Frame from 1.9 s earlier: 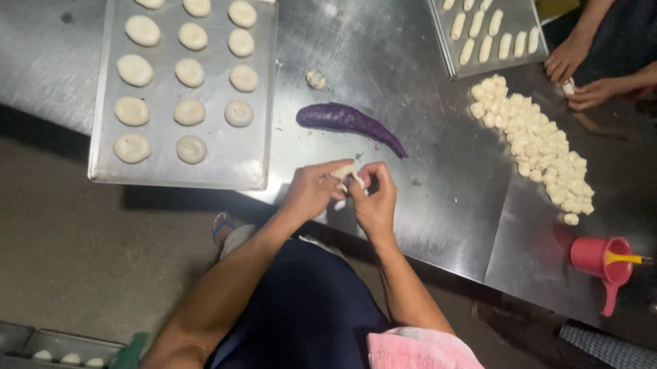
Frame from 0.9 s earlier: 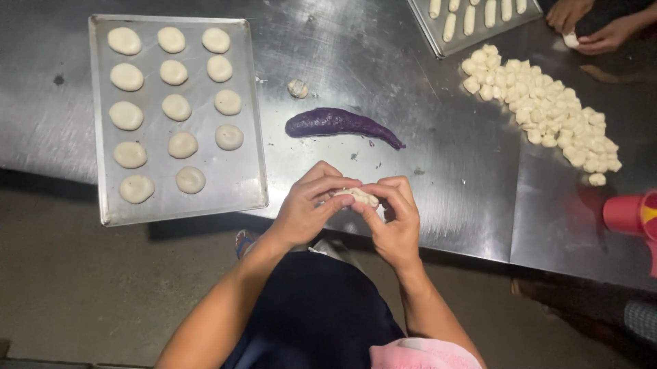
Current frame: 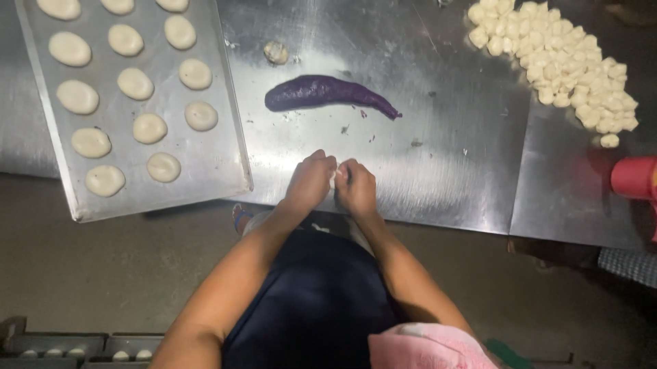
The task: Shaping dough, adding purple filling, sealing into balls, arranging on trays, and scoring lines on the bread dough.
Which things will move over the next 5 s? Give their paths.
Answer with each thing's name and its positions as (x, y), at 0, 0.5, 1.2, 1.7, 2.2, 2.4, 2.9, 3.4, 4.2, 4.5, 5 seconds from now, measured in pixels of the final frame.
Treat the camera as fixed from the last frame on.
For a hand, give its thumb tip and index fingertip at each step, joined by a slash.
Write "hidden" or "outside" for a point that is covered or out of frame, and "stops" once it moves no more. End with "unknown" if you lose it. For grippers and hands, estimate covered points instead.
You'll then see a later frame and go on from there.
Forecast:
round filled dough bun: (334, 177) (336, 179) (337, 174) (337, 171) (282, 191) (306, 138) (198, 159) (185, 150) stops
left hand: (330, 171)/(332, 172) (323, 174)/(332, 171) (174, 304)/(181, 299) (194, 286)/(195, 285) (185, 288)/(186, 284) (178, 290)/(181, 283) (138, 343)/(143, 342) outside (69, 120)/(29, 88) (75, 124)/(31, 88) (52, 110)/(12, 78)
right hand: (339, 171)/(343, 169) (351, 163)/(352, 156) (324, 141)/(326, 124) (330, 169)/(336, 156) (291, 190)/(278, 182) (257, 197)/(239, 168) (171, 168)/(175, 138) (171, 201)/(186, 176) (138, 101)/(145, 70) (144, 100)/(148, 69) (60, 95)/(64, 61)

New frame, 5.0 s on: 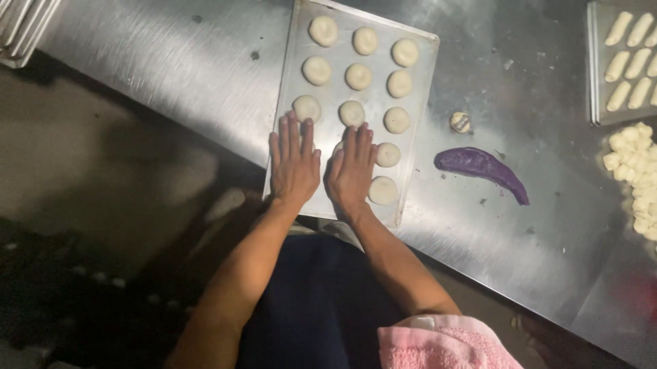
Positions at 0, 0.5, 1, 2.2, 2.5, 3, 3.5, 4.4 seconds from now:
left hand: (321, 151)/(306, 119) (318, 154)/(304, 120) (322, 117)/(307, 85) (333, 69)/(316, 37) (335, 71)/(320, 37) (339, 45)/(331, 13) (335, 42)/(325, 12) (286, 132)/(280, 108)
right hand: (345, 150)/(357, 125) (345, 153)/(356, 127) (339, 116)/(348, 93) (350, 69)/(360, 51) (347, 72)/(358, 50) (348, 46)/(358, 28) (397, 52)/(405, 30) (394, 72)/(405, 53)

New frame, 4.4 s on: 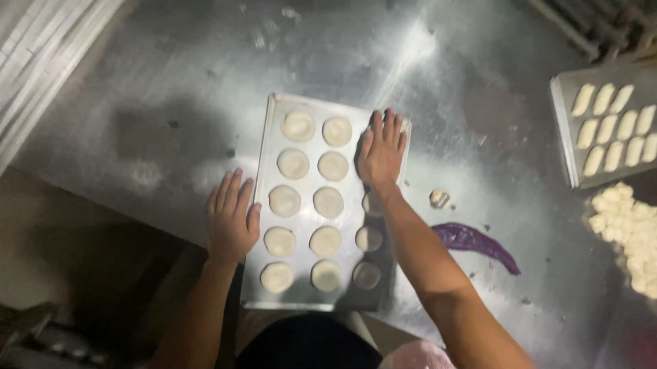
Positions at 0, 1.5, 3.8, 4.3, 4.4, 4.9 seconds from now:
small razor blade: (440, 199) (440, 199) (440, 199) (440, 199) (426, 202) (430, 263)
left hand: (257, 204)/(250, 179) (253, 207)/(245, 186) (375, 355)/(390, 346) (418, 215)/(424, 197) (415, 208)/(424, 190) (405, 200)/(411, 195)
right hand: (369, 132)/(379, 111) (366, 200)/(374, 177) unknown

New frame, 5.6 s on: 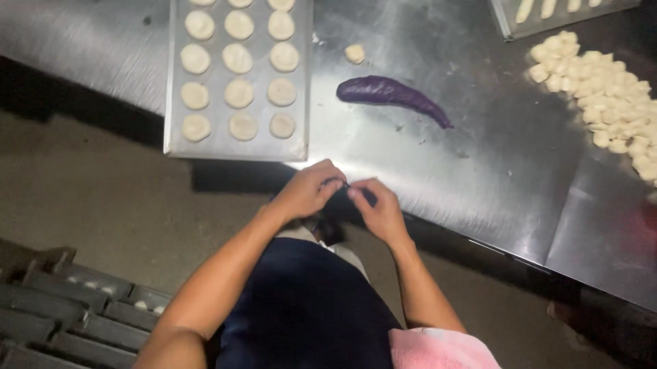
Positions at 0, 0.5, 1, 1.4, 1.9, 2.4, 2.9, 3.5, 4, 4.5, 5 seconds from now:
small razor blade: (346, 186) (381, 162) (333, 153) (241, 129) (242, 126) (243, 124) (264, 117) (284, 116) (288, 117) (317, 121) (323, 112)
left hand: (337, 186)/(341, 181) (121, 106)/(94, 91) (112, 77)/(105, 89) (110, 67)/(106, 79) (107, 68)/(106, 83) (112, 68)/(110, 81) (110, 67)/(107, 82) (113, 70)/(107, 84) (120, 77)/(114, 94) (124, 79)/(118, 100) (126, 86)/(126, 104)
right hand: (351, 194)/(353, 187) (356, 162)/(358, 156) (288, 138)/(290, 141) (186, 109)/(189, 103) (189, 116)/(181, 102) (192, 103)/(188, 96) (207, 96)/(209, 92) (234, 93)/(234, 90) (245, 95)/(247, 92) (284, 94)/(287, 95) (290, 86)/(291, 84)

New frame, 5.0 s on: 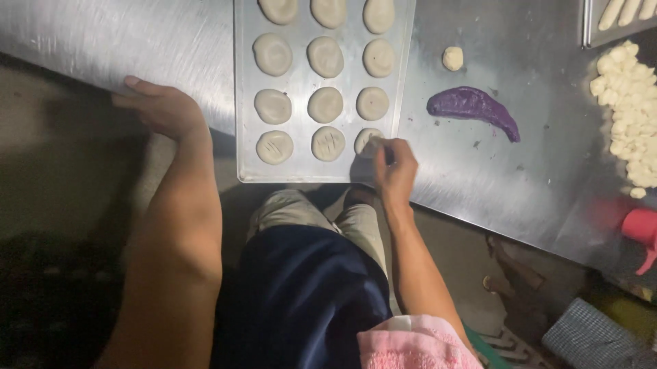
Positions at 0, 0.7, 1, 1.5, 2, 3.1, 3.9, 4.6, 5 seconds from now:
small razor blade: (376, 142) hidden hidden hidden hidden (345, 115) (375, 132) (382, 122) (400, 84)
left hand: (131, 80)/(115, 91) (126, 73)/(122, 98) (113, 61)/(118, 87) (123, 54)/(123, 79) (128, 64)/(128, 85) (136, 68)/(132, 94) (122, 71)/(119, 95) (121, 63)/(118, 85) (129, 70)/(125, 93)
right hand: (382, 146)/(385, 145) (315, 132)/(317, 130) (247, 112)/(246, 102) (260, 115)/(260, 103) (298, 128)/(303, 126) (338, 130)/(341, 124) (373, 136)/(376, 133) (377, 131)/(382, 134) (397, 89)/(400, 90)

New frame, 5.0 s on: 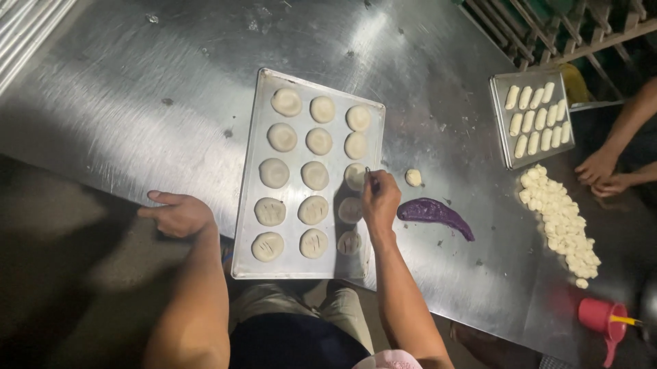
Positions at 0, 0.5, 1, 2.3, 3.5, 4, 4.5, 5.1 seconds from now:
small razor blade: (369, 173) (361, 176) (364, 172) (327, 158) (272, 150) (297, 143) hidden hidden
left hand: (153, 192)/(142, 210) (153, 194)/(142, 211) (153, 189)/(138, 211) (153, 186)/(144, 205) (150, 178)/(147, 193) (158, 186)/(157, 202) (155, 188)/(150, 204) (156, 184)/(152, 201)
right hand: (367, 177)/(369, 177) (362, 179)/(366, 179) (368, 177)/(370, 177) (328, 170)/(330, 169) (277, 160)/(277, 159) (296, 145)/(300, 148) (288, 136)/(289, 133) (293, 129)/(294, 127)

